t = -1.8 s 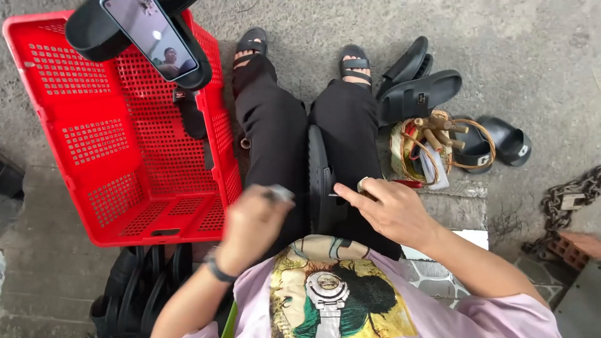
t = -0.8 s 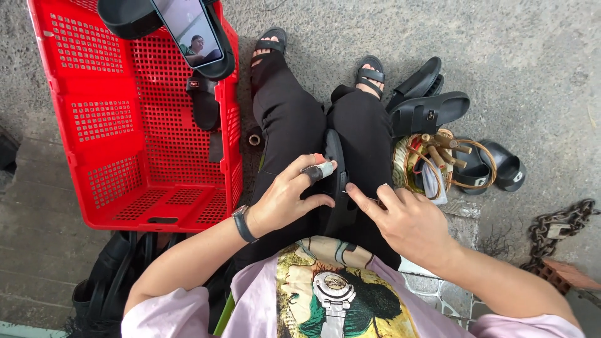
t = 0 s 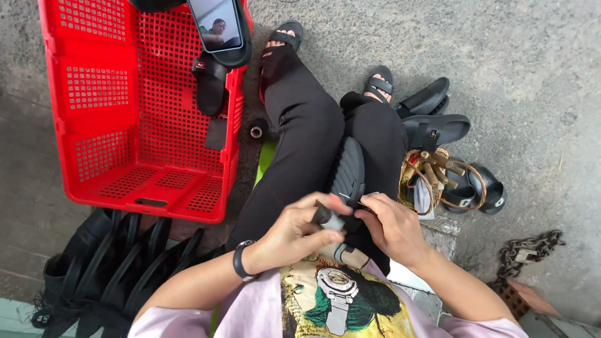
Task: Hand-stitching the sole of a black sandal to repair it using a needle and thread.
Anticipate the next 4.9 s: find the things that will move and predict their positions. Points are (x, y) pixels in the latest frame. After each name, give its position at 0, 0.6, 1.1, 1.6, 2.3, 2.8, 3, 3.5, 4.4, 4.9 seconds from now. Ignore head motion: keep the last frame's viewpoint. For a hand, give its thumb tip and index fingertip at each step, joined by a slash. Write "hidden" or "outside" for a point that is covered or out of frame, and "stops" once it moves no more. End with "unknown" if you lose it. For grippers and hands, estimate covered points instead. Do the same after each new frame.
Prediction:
black slide sandal with buckle: (348, 183) (349, 179) (352, 182) (350, 181) (340, 195) (341, 186) (340, 186) (341, 187) (347, 184) (347, 184)
wooden-handled stitching awl: (359, 201) (412, 211) (406, 215) (400, 220) (374, 216) (367, 199) (366, 198) (364, 200) (372, 201) (371, 208)
left hand: (345, 237)/(342, 227) (355, 210)/(347, 212) (351, 228)/(335, 229) (354, 223)/(337, 206) (337, 103)/(362, 129) (343, 207)/(339, 163) (342, 206)/(336, 169) (346, 210)/(328, 182) (340, 205)/(334, 196) (339, 227)/(331, 228)
right hand: (355, 212)/(361, 195) (437, 216)/(416, 212) (416, 229)/(414, 210) (385, 227)/(388, 201) (356, 219)/(352, 213) (378, 206)/(354, 188) (378, 207)/(352, 189) (371, 211)/(352, 188) (374, 207)/(361, 191) (387, 218)/(374, 199)

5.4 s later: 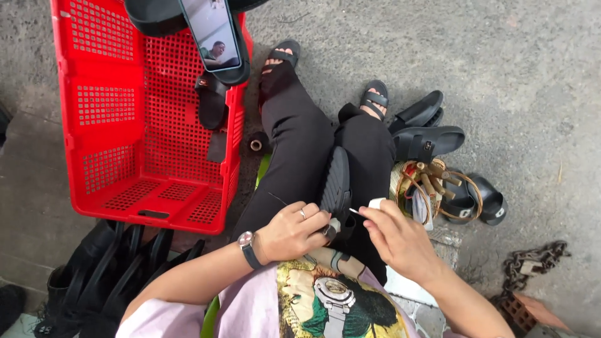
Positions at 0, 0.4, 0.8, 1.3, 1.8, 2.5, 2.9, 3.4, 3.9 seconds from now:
black slide sandal with buckle: (337, 192) (335, 190) (336, 192) (332, 205) (332, 205) (330, 202) (333, 204) (335, 202) (339, 198)
wooden-handled stitching awl: (364, 216) (383, 244) (359, 223) (376, 236) (358, 213) stops
left hand: (324, 237)/(324, 233) (323, 234)/(320, 231) (332, 222)/(316, 192) (337, 140)/(347, 161) (279, 162)/(289, 145) (329, 222)/(328, 186) (336, 227)/(323, 191) (339, 220)/(316, 197) (327, 217)/(326, 197)
right hand: (369, 225)/(365, 208) (385, 240)/(380, 231) (354, 230)/(354, 208) (362, 233)/(354, 225) (369, 224)/(348, 204) (376, 223)/(348, 202) (375, 223)/(347, 206) (356, 218)/(351, 204) (366, 223)/(355, 204)

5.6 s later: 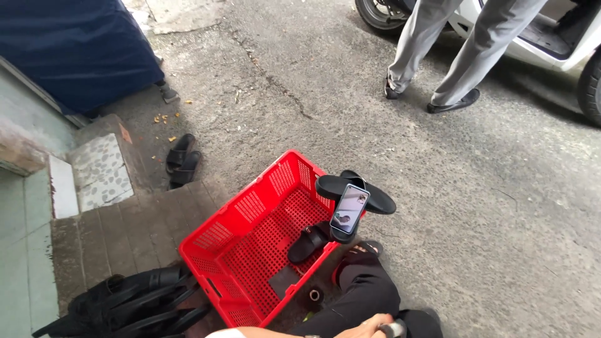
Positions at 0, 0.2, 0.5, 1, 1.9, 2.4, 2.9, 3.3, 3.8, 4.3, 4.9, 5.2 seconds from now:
black slide sandal with buckle: hidden hidden hidden outside outside outside outside (391, 337) outside (392, 332) (392, 333) outside
left hand: (382, 327)/(390, 328) (385, 327)/(387, 330) (395, 302)/(411, 320) outside outside/(402, 320) outside/(401, 321) outside/(391, 327) outside/(368, 334) outside/(378, 337) outside outside outside

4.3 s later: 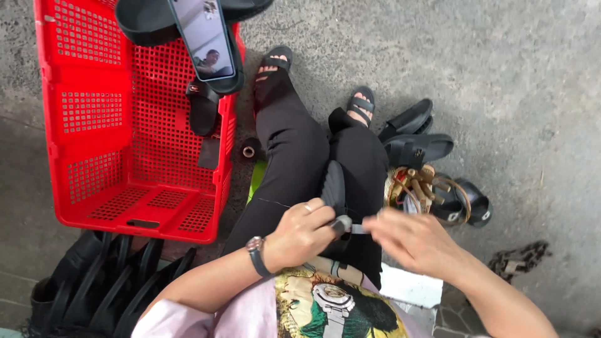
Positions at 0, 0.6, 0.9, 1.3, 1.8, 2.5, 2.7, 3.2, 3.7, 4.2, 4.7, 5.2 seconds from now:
wooden-handled stitching awl: (368, 229) (358, 219) (377, 233) (375, 214) (362, 216) (360, 217) (355, 214) (354, 209) (371, 215) (362, 218) (361, 220) (368, 234)
left hand: (342, 223)/(339, 226) (334, 229)/(333, 216) (338, 222)/(329, 222) (367, 98)/(363, 131) (293, 174)/(295, 170) (334, 236)/(334, 190) (345, 236)/(325, 201) (326, 224)/(333, 226) (338, 225)/(332, 206) (341, 223)/(335, 201) (327, 209)/(304, 213) (333, 211)/(322, 202)
right hand: (380, 237)/(367, 224) (360, 226)/(353, 197) (363, 234)/(360, 229) (356, 215)/(350, 212) (370, 223)/(354, 205) (371, 228)/(351, 207) (361, 221)/(348, 204) (353, 215)/(356, 204) (395, 232)/(371, 211) (361, 223)/(360, 219) (359, 217)/(357, 217) (359, 228)/(351, 230)

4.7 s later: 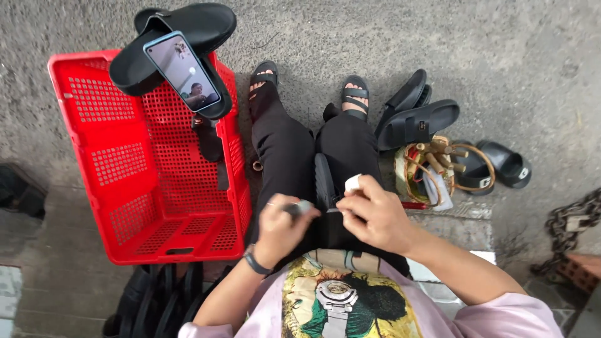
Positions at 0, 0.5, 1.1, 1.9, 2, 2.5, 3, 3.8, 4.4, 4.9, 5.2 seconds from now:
wooden-handled stitching awl: (344, 210) (354, 222) (354, 218) (416, 197) (403, 198) (415, 191) (344, 208) (348, 205) (369, 204) (389, 197) (337, 205)
red-handled pliers: (413, 205) (413, 205) (413, 205) (398, 202) (393, 202) (416, 191) (349, 206) (346, 202) (346, 194) (364, 186) (330, 195)
left hand: (318, 208)/(296, 216) (320, 208)/(309, 202) (327, 216)/(309, 205) (314, 218)/(299, 208) (335, 216)/(318, 189) (318, 204)/(313, 199) (325, 198)/(319, 196) (327, 201)/(321, 196) (326, 188)/(321, 188) (325, 191)/(302, 179) (308, 205)/(292, 208)
right hand: (342, 208)/(340, 208) (344, 219)/(336, 222) (344, 215)/(336, 211) (412, 198)/(417, 197) (396, 207)/(404, 205) (419, 203)/(419, 188) (342, 212)/(340, 195) (337, 208)/(339, 187) (343, 200)/(344, 182) (358, 195)/(358, 174) (337, 198)/(333, 181)

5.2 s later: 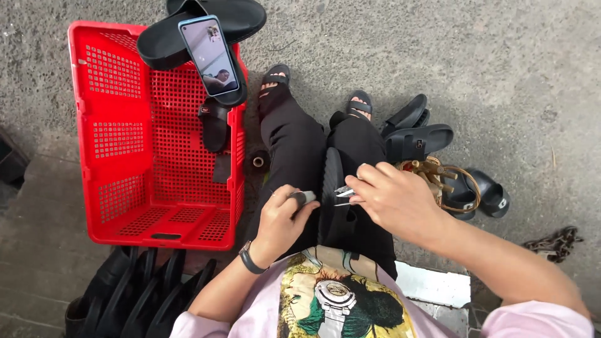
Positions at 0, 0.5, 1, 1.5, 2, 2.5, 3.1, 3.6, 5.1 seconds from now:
black slide sandal with buckle: (333, 195) (333, 195) (333, 195) (340, 192) (307, 192) (220, 181) (236, 164) stops
wooden-handled stitching awl: (351, 204) (327, 198) (327, 200) (448, 177) hidden hidden hidden hidden hidden
red-handled pliers: (347, 192) (371, 180) (396, 168) (422, 155) (398, 229) (399, 223) (374, 211) (370, 208) (432, 226)
black slide sandal with buckle: (418, 142) (418, 142) (418, 142) (418, 142) (418, 142) (418, 142) (418, 142) (418, 142) (349, 168)
left hand: (320, 201)/(304, 203) (319, 205)/(300, 213) (321, 197)/(298, 208) (352, 232)/(327, 190) (290, 205)/(277, 148) (168, 197)/(167, 176) (185, 211)/(192, 209) (269, 199)/(272, 196) (346, 220)/(337, 176)
right hand: (352, 196)/(350, 180) (335, 177)/(341, 179) (333, 180)/(345, 183) (427, 173)/(423, 145) (396, 236)/(399, 229) (397, 230)/(400, 220) (383, 222)/(386, 216) (375, 217)/(379, 205) (370, 177)/(366, 178)

